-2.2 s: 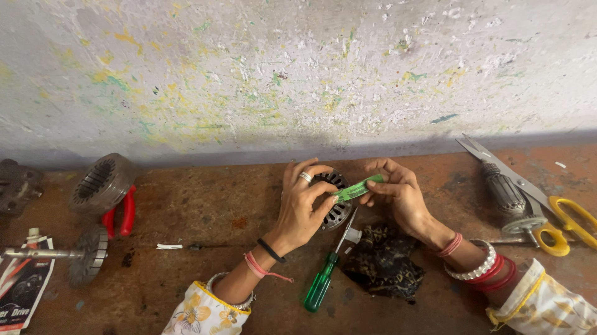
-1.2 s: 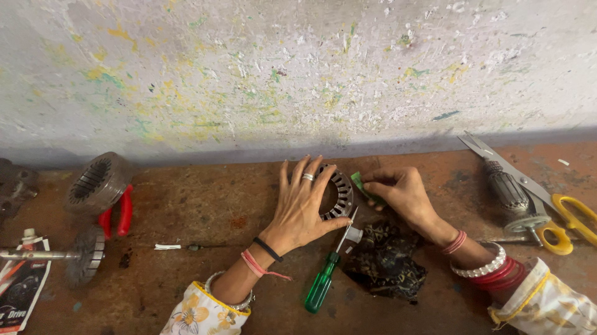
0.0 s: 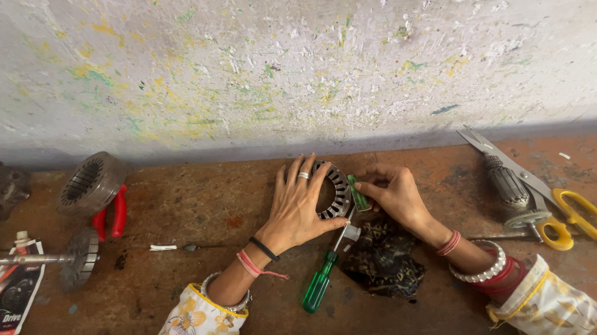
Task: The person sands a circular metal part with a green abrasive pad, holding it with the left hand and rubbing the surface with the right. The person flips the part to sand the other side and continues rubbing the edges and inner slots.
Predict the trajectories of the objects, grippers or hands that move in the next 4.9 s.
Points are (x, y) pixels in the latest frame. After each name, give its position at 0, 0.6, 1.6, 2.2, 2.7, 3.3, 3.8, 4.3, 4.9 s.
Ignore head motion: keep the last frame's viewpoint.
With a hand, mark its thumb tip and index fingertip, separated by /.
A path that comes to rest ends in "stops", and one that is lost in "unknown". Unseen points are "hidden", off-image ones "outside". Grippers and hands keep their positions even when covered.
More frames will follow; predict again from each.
green-backed sandpaper strip: (358, 193) (359, 194) (356, 193) (356, 193) (357, 191) (350, 175) (359, 180) (358, 193) (359, 207)
right hand: (359, 186)/(357, 174) (359, 186)/(358, 170) (354, 178)/(353, 173) (356, 181)/(357, 178) (354, 176)/(353, 176) (346, 165)/(346, 165) (352, 172)/(351, 170) (355, 179)/(355, 178) (358, 195)/(360, 193)

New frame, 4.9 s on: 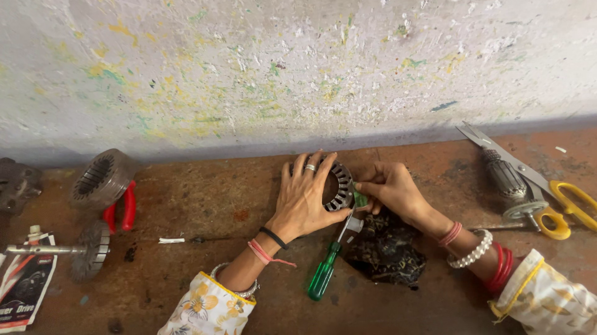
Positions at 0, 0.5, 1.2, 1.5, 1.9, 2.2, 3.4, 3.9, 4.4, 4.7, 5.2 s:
slotted metal stator ring: (329, 188) (329, 187) (327, 178) (326, 179) (325, 181) (326, 180) (329, 186) (323, 188) (318, 176) (319, 176) (323, 177)
green-backed sandpaper strip: (360, 198) (373, 190) (377, 183) (373, 188) (367, 188) (368, 191) (372, 190) (369, 193) (379, 179) (373, 185) (372, 175)
left hand: (347, 213)/(331, 154) (343, 224)/(331, 151) (348, 208)/(319, 148) (339, 222)/(323, 149) (346, 216)/(314, 153) (348, 217)/(320, 151) (312, 176)/(306, 151) (306, 170)/(307, 156) (318, 173)/(314, 165) (319, 173)/(314, 162) (321, 172)/(318, 166)
right hand: (359, 187)/(361, 185) (372, 177)/(371, 174) (379, 177)/(373, 161) (373, 181)/(369, 178) (369, 190)/(362, 175) (369, 188)/(362, 175) (368, 182)/(361, 178) (365, 187)/(356, 179) (374, 174)/(383, 155) (373, 182)/(373, 156) (359, 162)/(353, 154)

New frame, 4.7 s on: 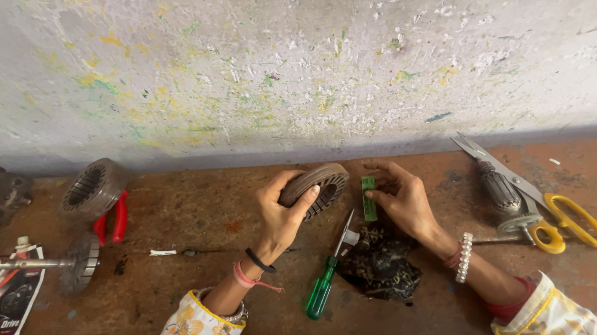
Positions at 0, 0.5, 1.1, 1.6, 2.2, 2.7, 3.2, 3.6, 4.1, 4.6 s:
green-backed sandpaper strip: (369, 197) (368, 187) (366, 175) (346, 160) (338, 148) (340, 159) (327, 159) (338, 149) (337, 152) (340, 144)
left hand: (314, 187)/(309, 175) (316, 186)/(313, 179) (315, 192)/(310, 173) (322, 194)/(321, 196) (319, 194)/(322, 189) stops
right hand: (369, 194)/(370, 168) (354, 175)/(348, 167) (374, 169)/(372, 162) (346, 164)/(337, 144) (347, 163)/(343, 154) (353, 160)/(349, 162) (342, 160)/(334, 161) (344, 160)/(340, 151) (345, 161)/(341, 155) (343, 158)/(338, 148)

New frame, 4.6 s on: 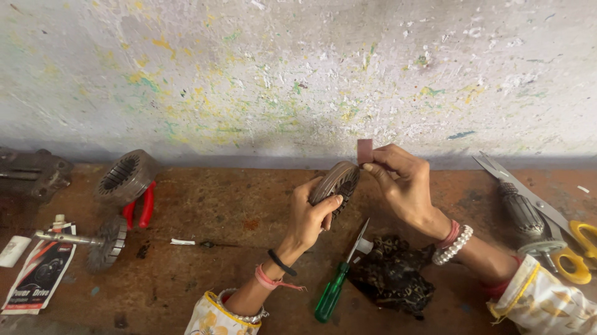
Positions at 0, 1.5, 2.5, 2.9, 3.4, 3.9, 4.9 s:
slotted metal stator ring: (335, 188) (334, 187) (336, 184) (337, 183) (334, 184) (334, 188) (324, 207)
green-backed sandpaper strip: (365, 153) (351, 168) (351, 170) (349, 171) (351, 168) (352, 165) (344, 172)
left hand: (339, 197)/(341, 192) (340, 199)/(341, 196) (342, 197)/(339, 197) (341, 197)/(338, 198) (340, 199)/(336, 199) (336, 204)/(334, 204) (321, 198)/(333, 200)
right hand: (366, 166)/(362, 156) (368, 175)/(359, 166) (366, 178)/(351, 164) (360, 180)/(351, 165) (363, 169)/(350, 167) (372, 171)/(360, 166) (363, 184)/(350, 174)

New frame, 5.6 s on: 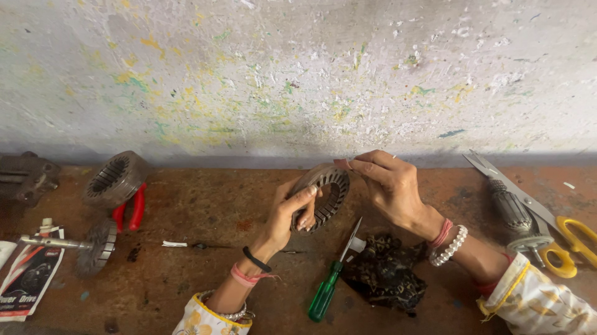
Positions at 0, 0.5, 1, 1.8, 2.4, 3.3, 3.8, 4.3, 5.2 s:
slotted metal stator ring: (320, 195) (325, 195) (322, 195) (324, 194) (325, 192) (329, 191) (320, 193) (329, 184) (331, 184)
green-backed sandpaper strip: (342, 164) (345, 170) (345, 164) (350, 158) (338, 174) (356, 150) (344, 154) (333, 158) (346, 143)
left hand: (309, 187)/(319, 198) (319, 192)/(326, 199) (314, 190)/(325, 199) (325, 210)/(324, 199) (330, 210)/(329, 198) (332, 209)/(330, 200) (333, 205)/(332, 187) (348, 203)/(340, 183) (340, 204)/(338, 188)
right hand: (362, 173)/(350, 162) (360, 172)/(351, 166) (359, 172)/(349, 163) (358, 169)/(352, 161) (358, 172)/(343, 170) (366, 154)/(359, 149) (335, 190)/(328, 171) (344, 160)/(336, 155) (337, 162)/(334, 173)

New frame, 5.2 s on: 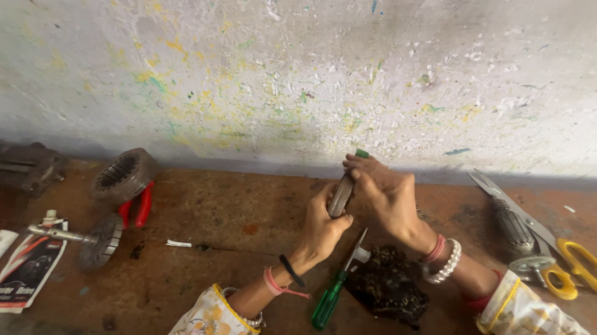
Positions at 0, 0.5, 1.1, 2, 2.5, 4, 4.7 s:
green-backed sandpaper strip: (361, 155) (344, 185) (364, 158) (365, 163) (362, 162) (351, 173) (350, 168)
right hand: (352, 174)/(348, 184) (336, 214)/(333, 203) (356, 179)/(354, 191) (373, 166)/(366, 162) (355, 197)/(354, 178) (363, 197)/(348, 178) (364, 182)/(353, 181)

